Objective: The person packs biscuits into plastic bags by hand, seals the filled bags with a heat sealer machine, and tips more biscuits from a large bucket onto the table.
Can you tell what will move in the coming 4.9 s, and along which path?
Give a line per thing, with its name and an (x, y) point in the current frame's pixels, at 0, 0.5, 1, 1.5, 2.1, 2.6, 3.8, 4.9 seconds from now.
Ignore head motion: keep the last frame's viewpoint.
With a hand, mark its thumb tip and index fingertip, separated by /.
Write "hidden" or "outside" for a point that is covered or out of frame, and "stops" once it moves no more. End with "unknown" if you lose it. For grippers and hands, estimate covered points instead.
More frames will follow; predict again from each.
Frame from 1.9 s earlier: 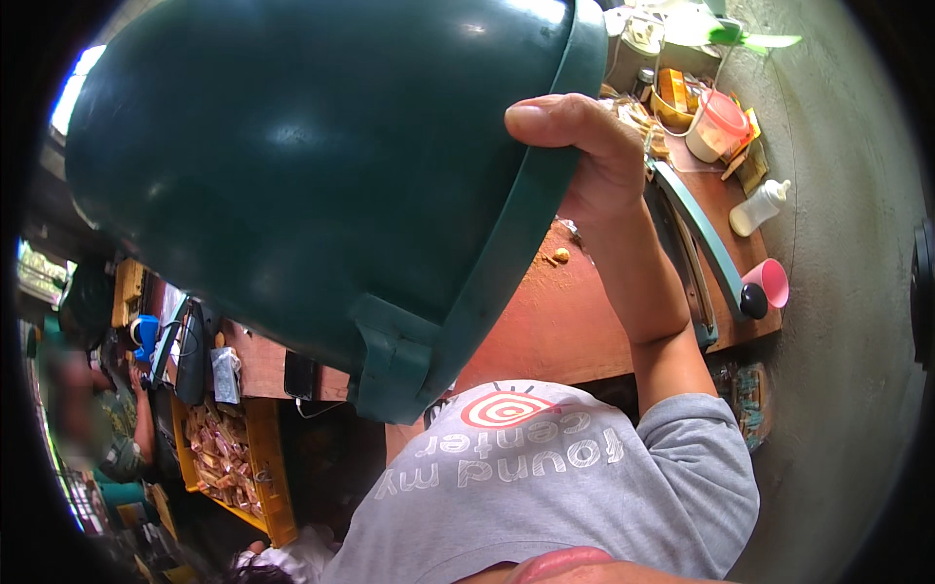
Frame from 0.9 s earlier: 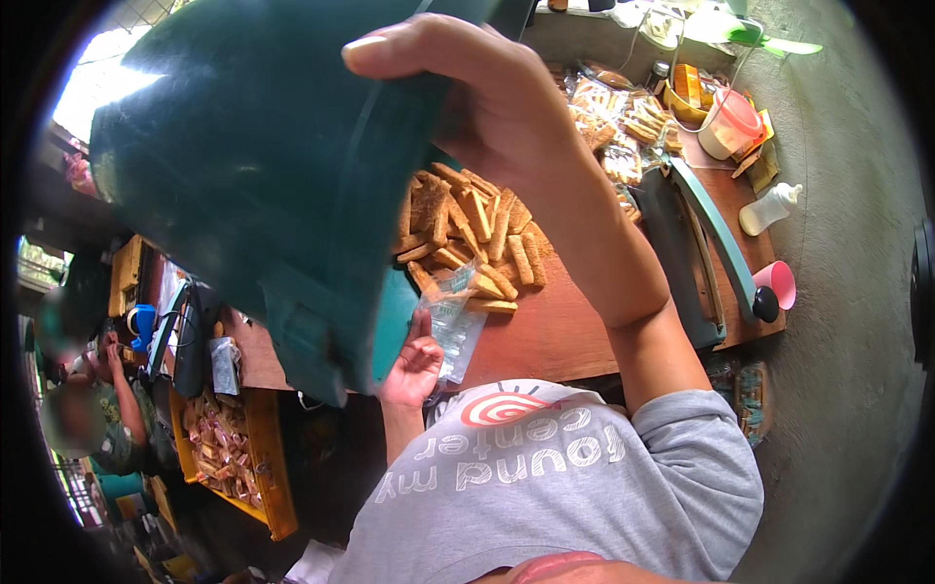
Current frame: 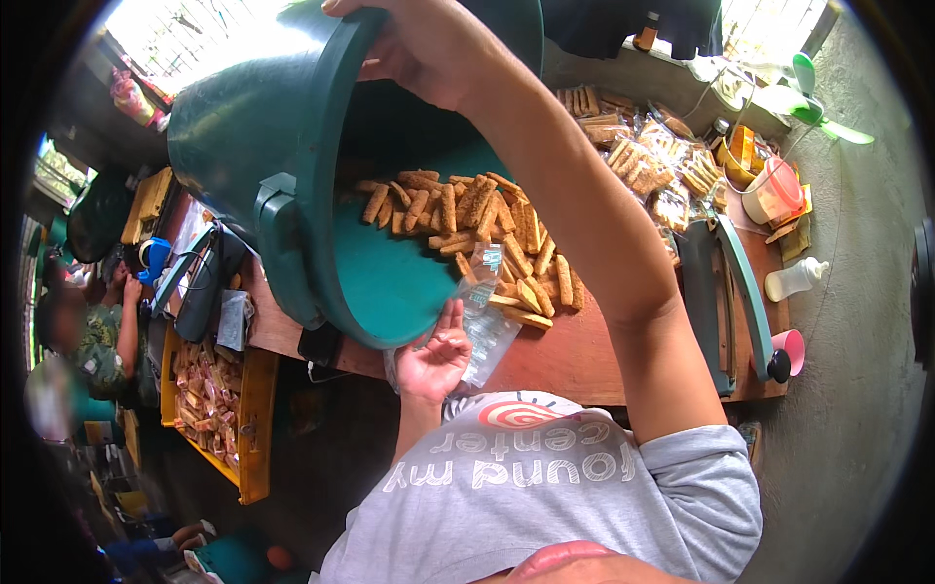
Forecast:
large green plastic bucket: (343, 161) (382, 150) stops
clear plastic bag: (479, 274) (545, 321) (513, 248) (495, 250) (497, 253) (491, 254) (537, 233) (580, 239)
handful of biscuit sticks: hidden hidden (593, 267) (590, 263) (579, 236) (589, 230) (611, 297) (612, 269)
left hand: (417, 325)/(447, 305) (509, 328)/(512, 342) (473, 260)/(490, 242) (460, 260)/(483, 233) (460, 262)/(483, 237) (461, 264)/(484, 238) (504, 243)/(533, 216) (587, 282)/(618, 258)
right hand: outside/(315, 17) (557, 226)/(566, 224) (583, 283)/(599, 257) (584, 275)/(597, 253) (575, 254)/(575, 226) (583, 245)/(590, 215) (593, 308)/(618, 278) (597, 287)/(605, 243)

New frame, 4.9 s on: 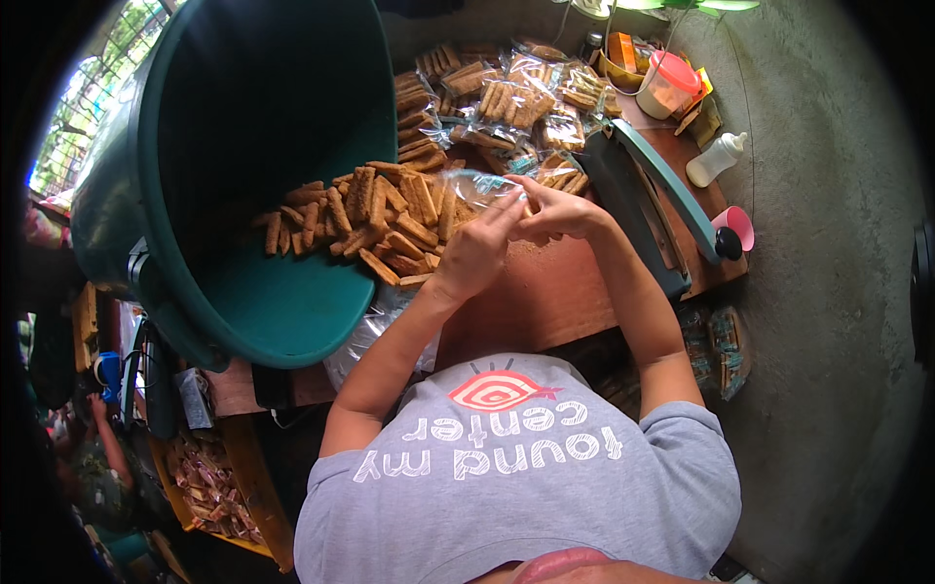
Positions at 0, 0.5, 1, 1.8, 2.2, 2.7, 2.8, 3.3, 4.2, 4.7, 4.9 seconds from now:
clear plastic bag: (479, 191) (502, 193) (519, 213) (509, 220) (510, 230) (505, 227) (502, 227) (501, 235) (498, 224) (497, 238) (496, 234)
handful of biscuit sticks: (523, 209) (508, 195) (516, 213) (509, 218) (509, 223) (504, 219) (501, 218) (500, 226) (498, 215) (496, 229) (496, 224)
left hand: (501, 230)/(523, 196) (498, 213)/(498, 177) (491, 207)/(500, 178) (510, 230)/(521, 208) (517, 245)/(519, 220) (516, 245)/(515, 225) (515, 244)/(516, 229) (511, 251)/(515, 238) (513, 236)/(512, 225) (508, 246)/(510, 235) (510, 245)/(512, 231)
right hand: (512, 232)/(509, 187) (508, 203)/(508, 173) (516, 227)/(494, 205) (524, 172)/(510, 183) (530, 200)/(521, 196) (533, 212)/(524, 195) (532, 212)/(525, 197) (530, 223)/(523, 204) (518, 209)/(514, 201) (523, 221)/(516, 207) (524, 217)/(512, 203)

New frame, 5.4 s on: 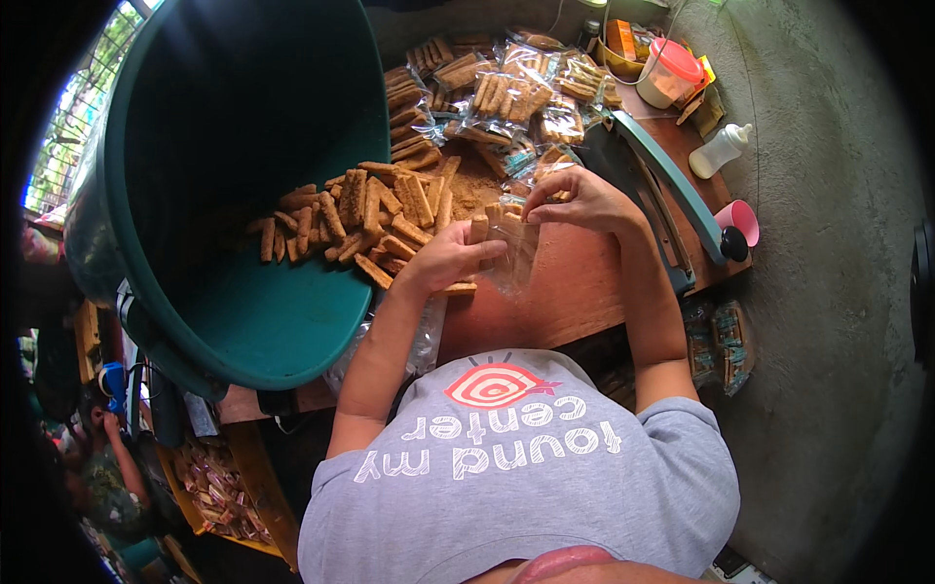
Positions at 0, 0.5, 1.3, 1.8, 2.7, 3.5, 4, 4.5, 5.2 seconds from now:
clear plastic bag: (505, 248) (503, 255) (502, 243) (522, 252) (583, 228) (625, 222) (621, 223) (622, 218) (513, 290)
handful of biscuit sticks: (504, 239) (502, 252) (502, 243) (522, 249) (580, 225) (624, 224) (622, 226) (623, 221) (510, 289)
teal heat sealer lever with black knob: (676, 175) (676, 175) (676, 175) (676, 175) (676, 175) (660, 188) (654, 185) (657, 184) (677, 177)
left hand: (504, 243)/(515, 234) (498, 251)/(513, 236) (497, 225)/(511, 212) (526, 238)/(537, 225) (572, 229)/(587, 214) (619, 200)/(626, 199) (611, 212)/(617, 215) (613, 219)/(616, 223) (477, 247)/(474, 219)
right hand: (532, 220)/(521, 206) (527, 223)/(506, 206) (508, 202)/(508, 203) (524, 215)/(518, 203) (627, 220)/(620, 191) (699, 235)/(705, 217) (700, 243)/(697, 223) (703, 240)/(705, 220) (526, 294)/(517, 273)

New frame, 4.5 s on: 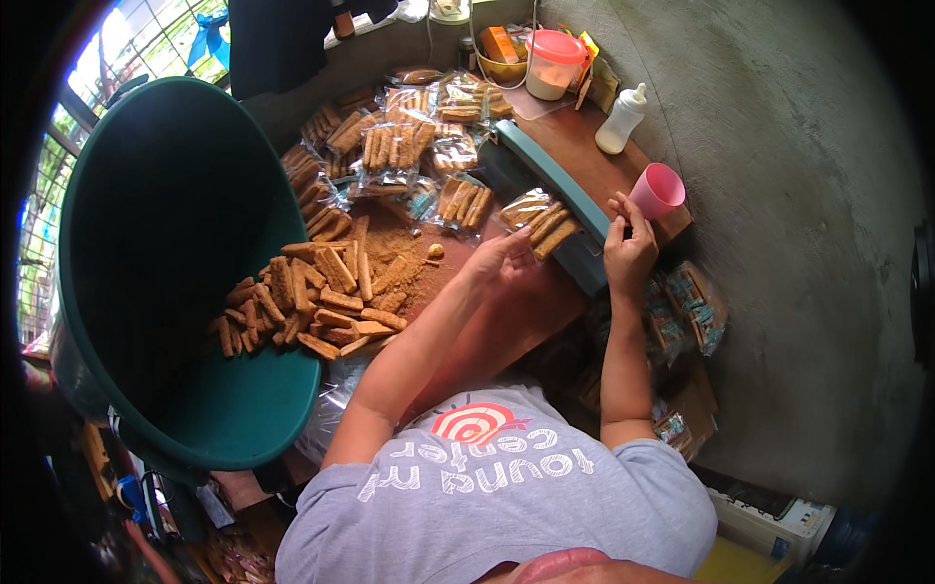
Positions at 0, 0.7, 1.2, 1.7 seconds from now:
clear plastic bag: (539, 222) (448, 325) (384, 146) (384, 146)
handful of biscuit sticks: (541, 225) (446, 326) (384, 146) (384, 146)
teal heat sealer lever with black knob: (557, 180) (572, 166) stops
left hand: (525, 228)/(533, 229) (394, 300)/(386, 274) (359, 434)/(351, 416) (355, 396)/(341, 388)
right hand: (621, 218)/(617, 197) (456, 328)/(445, 309) (428, 245)/(417, 235) (401, 322)/(383, 296)

